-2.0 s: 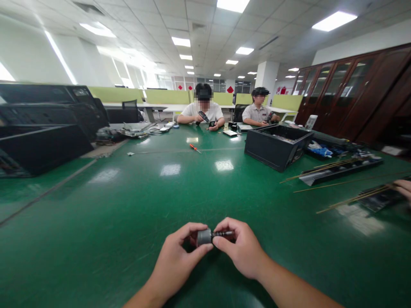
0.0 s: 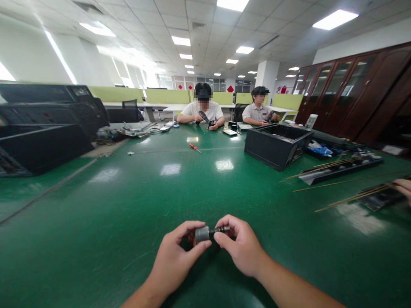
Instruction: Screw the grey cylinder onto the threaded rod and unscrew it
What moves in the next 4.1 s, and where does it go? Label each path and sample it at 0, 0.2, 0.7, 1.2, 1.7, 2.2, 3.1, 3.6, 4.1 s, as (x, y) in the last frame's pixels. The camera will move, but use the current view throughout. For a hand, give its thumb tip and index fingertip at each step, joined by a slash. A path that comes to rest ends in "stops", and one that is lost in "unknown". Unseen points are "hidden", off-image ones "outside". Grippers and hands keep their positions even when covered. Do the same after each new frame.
dark threaded rod: (221, 229) (221, 229) (221, 227) (221, 226) (222, 225) (222, 224) stops
right hand: (216, 236)/(216, 234) (216, 235)/(216, 234) (217, 233)/(216, 233) (217, 231)/(217, 230) (219, 229)/(219, 229) (220, 228)/(220, 227) (221, 225)/(221, 225) stops

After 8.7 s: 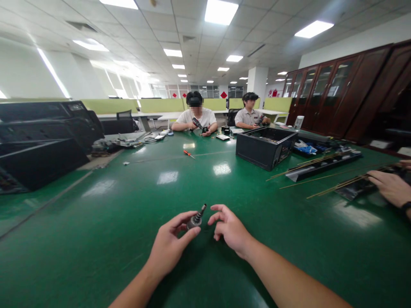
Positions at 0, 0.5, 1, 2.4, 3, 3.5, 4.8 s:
grey metal cylinder: (195, 222) (194, 232) stops
dark threaded rod: (201, 212) (209, 229) (212, 228) stops
left hand: (198, 226)/(197, 214) (201, 237)/(201, 227) (201, 237)/(202, 227) (201, 238)/(202, 227) (201, 238)/(202, 227) (200, 238)/(201, 226) (199, 237)/(199, 225)
right hand: (217, 231)/(211, 210) (210, 243)/(205, 226) (206, 238)/(204, 228) (207, 236)/(205, 234) (206, 235)/(206, 233) (207, 234)/(206, 233) (208, 231)/(207, 230)

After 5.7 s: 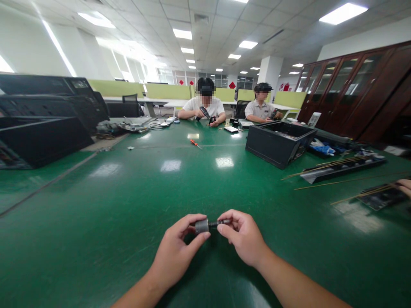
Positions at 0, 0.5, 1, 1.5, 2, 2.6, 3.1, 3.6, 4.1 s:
grey metal cylinder: (202, 226) (201, 225) (200, 224) (199, 223) (199, 222) (197, 221) stops
left hand: (207, 232)/(207, 220) (206, 232)/(206, 219) (205, 231)/(204, 218) (205, 230)/(204, 217) (203, 228)/(202, 214) (202, 225)/(201, 213) stops

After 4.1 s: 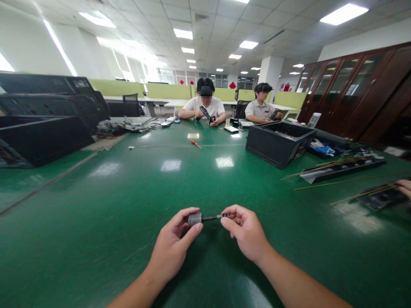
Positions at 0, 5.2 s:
right hand: (222, 219)/(221, 218) (213, 241)/(206, 234)

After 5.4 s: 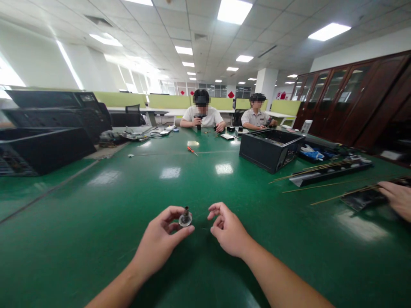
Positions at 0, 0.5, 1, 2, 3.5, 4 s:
grey metal cylinder: (186, 220) (189, 235) stops
dark threaded rod: (186, 213) (205, 230) (207, 231) stops
left hand: (192, 224)/(187, 216) (195, 240)/(197, 224) (196, 243)/(198, 232) (196, 242)/(198, 231) stops
right hand: (212, 230)/(208, 212) (207, 241)/(200, 226) (207, 241)/(201, 233) (203, 239)/(200, 236) stops

